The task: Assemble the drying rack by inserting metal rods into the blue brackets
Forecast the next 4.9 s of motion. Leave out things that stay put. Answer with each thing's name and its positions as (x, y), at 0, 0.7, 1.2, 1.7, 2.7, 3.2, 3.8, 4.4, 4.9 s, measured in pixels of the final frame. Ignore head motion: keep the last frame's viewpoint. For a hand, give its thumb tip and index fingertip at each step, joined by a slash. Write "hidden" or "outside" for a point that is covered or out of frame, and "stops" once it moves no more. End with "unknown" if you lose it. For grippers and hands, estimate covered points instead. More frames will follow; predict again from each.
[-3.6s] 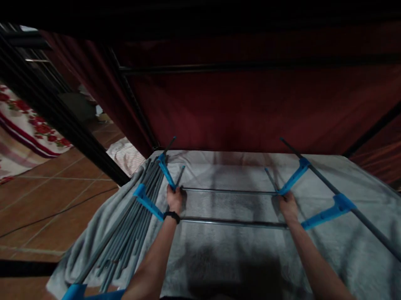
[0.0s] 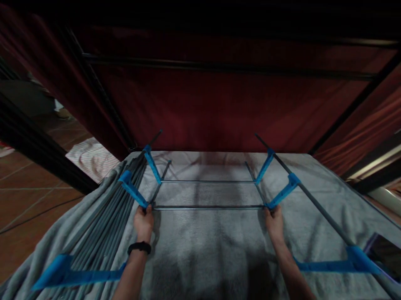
gray metal rod: hidden hidden hidden hidden hidden hidden (180, 127) (202, 182) (210, 198)
left hand: (150, 207)/(149, 209) (156, 201)/(154, 204) (155, 202)/(153, 204) (164, 209)/(160, 202) unknown

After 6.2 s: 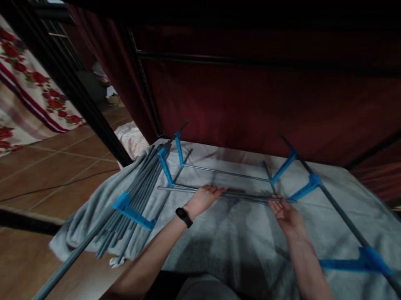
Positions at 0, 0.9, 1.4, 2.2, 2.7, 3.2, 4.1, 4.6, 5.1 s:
drying rack frame with blue brackets: (229, 193) (229, 193) (229, 193) (225, 194) (227, 201) (226, 206) (224, 217) stops
gray metal rod: (222, 193) (226, 178) (203, 171) (199, 181) (193, 191) (189, 208) (228, 181) (228, 176) (226, 165)
left hand: (216, 197)/(224, 191) (224, 180)/(227, 176) (206, 170)/(206, 168) (196, 184)/(198, 180) (196, 193)/(197, 192) (190, 210)/(193, 206) (230, 185)/(229, 182) (234, 181)/(234, 179) (233, 169)/(233, 168)
right hand: (279, 199)/(280, 197) (291, 179)/(290, 178) (298, 201)/(303, 201) (281, 198)/(281, 202) (285, 204)/(285, 208) unknown

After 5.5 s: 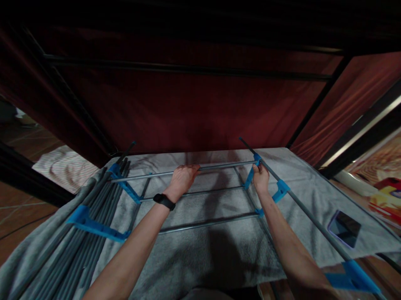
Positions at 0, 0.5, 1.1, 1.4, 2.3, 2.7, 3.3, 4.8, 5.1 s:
gray metal rod: (191, 170) (196, 170) (199, 168) (200, 168) (200, 167) (199, 167) (199, 167) (194, 167) (194, 167)
left hand: (198, 172)/(199, 172) (193, 174)/(197, 174) (172, 169)/(173, 160) unknown
right hand: (253, 164)/(252, 165) (237, 181)/(240, 169) (219, 170)/(212, 166) (221, 170)/(211, 166) (224, 170)/(214, 165) (218, 170)/(212, 165) (208, 169)/(204, 167) (257, 170)/(255, 163) (258, 170)/(255, 164)

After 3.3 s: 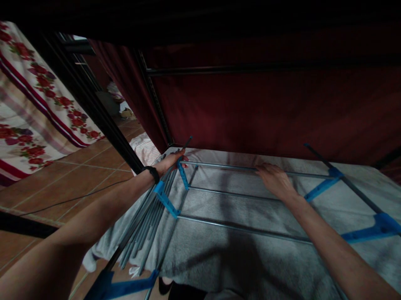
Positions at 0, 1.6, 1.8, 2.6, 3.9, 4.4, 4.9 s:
right hand: (259, 173)/(254, 169) (328, 188)/(325, 178) (329, 188)/(325, 179) (328, 184)/(323, 181) unknown

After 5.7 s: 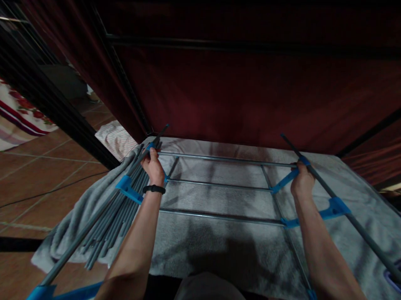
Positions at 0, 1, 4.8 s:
drying rack frame with blue brackets: (214, 216) (215, 216) (222, 212)
left hand: (152, 148)/(156, 152) (153, 146)/(154, 150) (167, 186)/(167, 178)
right hand: (300, 162)/(298, 163) (303, 160)/(296, 163) (269, 196)/(274, 189)

